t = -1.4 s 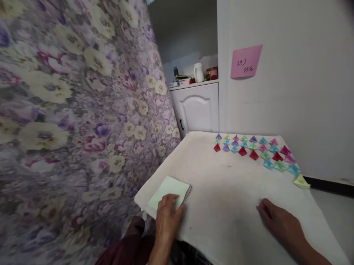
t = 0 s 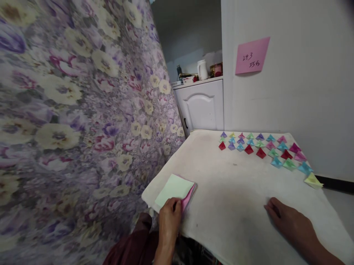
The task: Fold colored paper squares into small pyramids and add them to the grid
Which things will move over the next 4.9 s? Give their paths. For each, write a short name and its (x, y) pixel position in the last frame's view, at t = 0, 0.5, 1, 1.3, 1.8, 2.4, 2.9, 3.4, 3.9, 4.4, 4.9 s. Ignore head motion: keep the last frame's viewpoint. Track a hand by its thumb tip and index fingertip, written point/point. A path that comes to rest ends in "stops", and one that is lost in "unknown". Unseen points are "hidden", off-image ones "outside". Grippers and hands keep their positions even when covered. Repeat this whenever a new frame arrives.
light green paper square: (174, 191) (176, 192) (176, 193) (177, 194) (176, 193) (169, 192) (206, 203) (266, 264) outside outside outside
left hand: (179, 200)/(183, 202) (181, 203)/(183, 207) (181, 210)/(182, 210) (181, 215)/(181, 210) (179, 212)/(181, 210) (168, 206)/(168, 205) (216, 251)/(220, 245) outside outside outside outside
right hand: (266, 206)/(274, 215) (267, 206)/(274, 215) (268, 207)/(274, 215) (267, 207)/(275, 215) (267, 206)/(274, 214) (268, 207)/(275, 215) (267, 232)/(248, 224) outside unknown

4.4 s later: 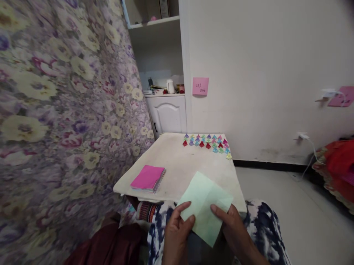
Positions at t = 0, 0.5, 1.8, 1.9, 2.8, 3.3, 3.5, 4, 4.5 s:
light green paper square: (205, 207) (211, 208) (201, 208) (201, 202) (199, 160) stops
left hand: (194, 215)/(189, 203) (199, 213)/(196, 201) (202, 207)/(203, 205) (200, 201)/(202, 200) (202, 158)/(202, 161) (203, 161)/(205, 162) (203, 160)/(206, 160) (202, 160)/(204, 162) (203, 160)/(204, 163)
right hand: (214, 204)/(208, 194) (207, 206)/(204, 203) (204, 207)/(203, 194) (204, 201)/(203, 190) (205, 159)/(205, 157) (209, 157)/(207, 156) (208, 160)/(205, 159) (207, 162)/(205, 163) (208, 158)/(207, 158)

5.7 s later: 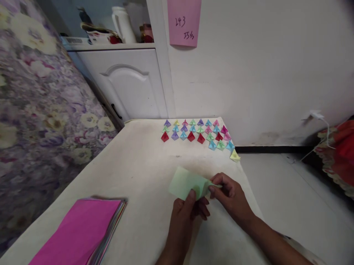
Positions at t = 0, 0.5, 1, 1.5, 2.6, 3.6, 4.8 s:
light green paper square: (192, 185) (192, 188) (198, 187) (203, 187) (202, 197) (204, 197) (207, 199)
left hand: (197, 191)/(208, 205) (201, 191)/(206, 207) (205, 195)/(204, 211) (200, 193)/(201, 204) (193, 190)/(192, 181) (199, 193)/(204, 191) (202, 195)/(203, 196)
right hand: (210, 186)/(215, 191) (208, 191)/(209, 179) (206, 193)/(210, 197) (208, 193)/(208, 194) (204, 201)/(207, 205) (207, 199)/(210, 205) (206, 197)/(211, 196)

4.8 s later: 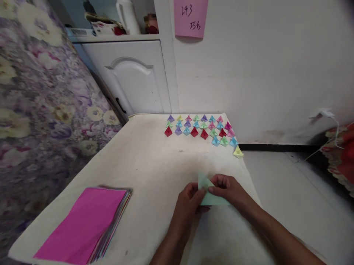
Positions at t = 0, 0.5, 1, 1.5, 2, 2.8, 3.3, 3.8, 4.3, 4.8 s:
light green paper square: (209, 192) (210, 190) (213, 186) (207, 186) (206, 189) (205, 197) (207, 191) (205, 188) (200, 189) (200, 188)
left hand: (205, 188)/(205, 189) (209, 194)/(207, 192) (201, 186)/(204, 191) (208, 193)/(206, 199) (207, 192)/(208, 194) (194, 185)/(195, 189) (212, 197)/(211, 200) (207, 191)/(207, 193) (208, 191)/(207, 197) (203, 188)/(201, 194)
right hand: (208, 189)/(213, 189) (209, 188)/(214, 190) (213, 184)/(217, 188) (209, 188)/(214, 191) (214, 192)/(215, 195) (213, 200)/(216, 202) (215, 195)/(215, 197) (218, 190)/(214, 185) (220, 189)/(213, 189) (220, 186)/(216, 180)

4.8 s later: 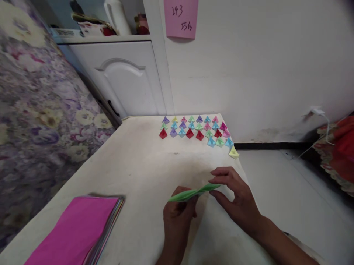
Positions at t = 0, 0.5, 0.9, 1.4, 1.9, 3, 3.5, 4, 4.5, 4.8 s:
light green paper square: (194, 193) (191, 192) (191, 192) (191, 193) (192, 192) (191, 193) (193, 195) (196, 196) (199, 198) (200, 196)
left hand: (197, 193)/(196, 199) (197, 193)/(195, 199) (198, 194)/(195, 199) (198, 193)/(197, 199) (198, 194)/(198, 200) (199, 194)/(197, 200) (199, 195)/(198, 201) (201, 197)/(201, 202) (200, 204)/(203, 205) (198, 207)/(206, 202)
right hand: (215, 190)/(210, 184) (217, 190)/(208, 187) (217, 190)/(209, 188) (216, 191)/(208, 188) (216, 190)/(209, 188) (215, 191)/(210, 190) (214, 194)/(213, 196) (212, 198)/(203, 199) stops

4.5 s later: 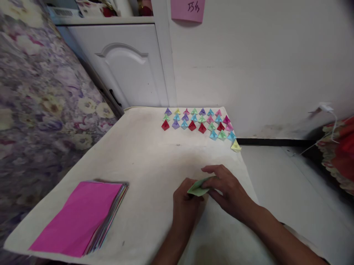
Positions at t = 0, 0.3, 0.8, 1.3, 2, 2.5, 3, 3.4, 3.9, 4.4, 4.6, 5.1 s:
light green paper square: (200, 187) (200, 185) (200, 193) (199, 193) (196, 189) (199, 188) (200, 182) (197, 183) (202, 182) (199, 180) stops
left hand: (200, 193)/(203, 193) (198, 195)/(206, 191) (196, 184)/(205, 193) (196, 195)/(196, 200) (191, 195)/(193, 190) (193, 197)/(200, 190) (191, 183)/(197, 182) (202, 189)/(200, 191) (195, 180)/(195, 194) (207, 191)/(204, 199) (205, 189)/(202, 197) (199, 184)/(200, 187)
right hand: (212, 187)/(203, 188) (212, 185)/(204, 188) (212, 192)/(204, 200) (209, 198)/(205, 207) (210, 194)/(205, 197) (211, 196)/(209, 197) (209, 184)/(211, 182) (205, 187)/(204, 165) (206, 184)/(204, 169) (204, 185)/(203, 170) (204, 185)/(204, 180) (206, 182)/(204, 175)

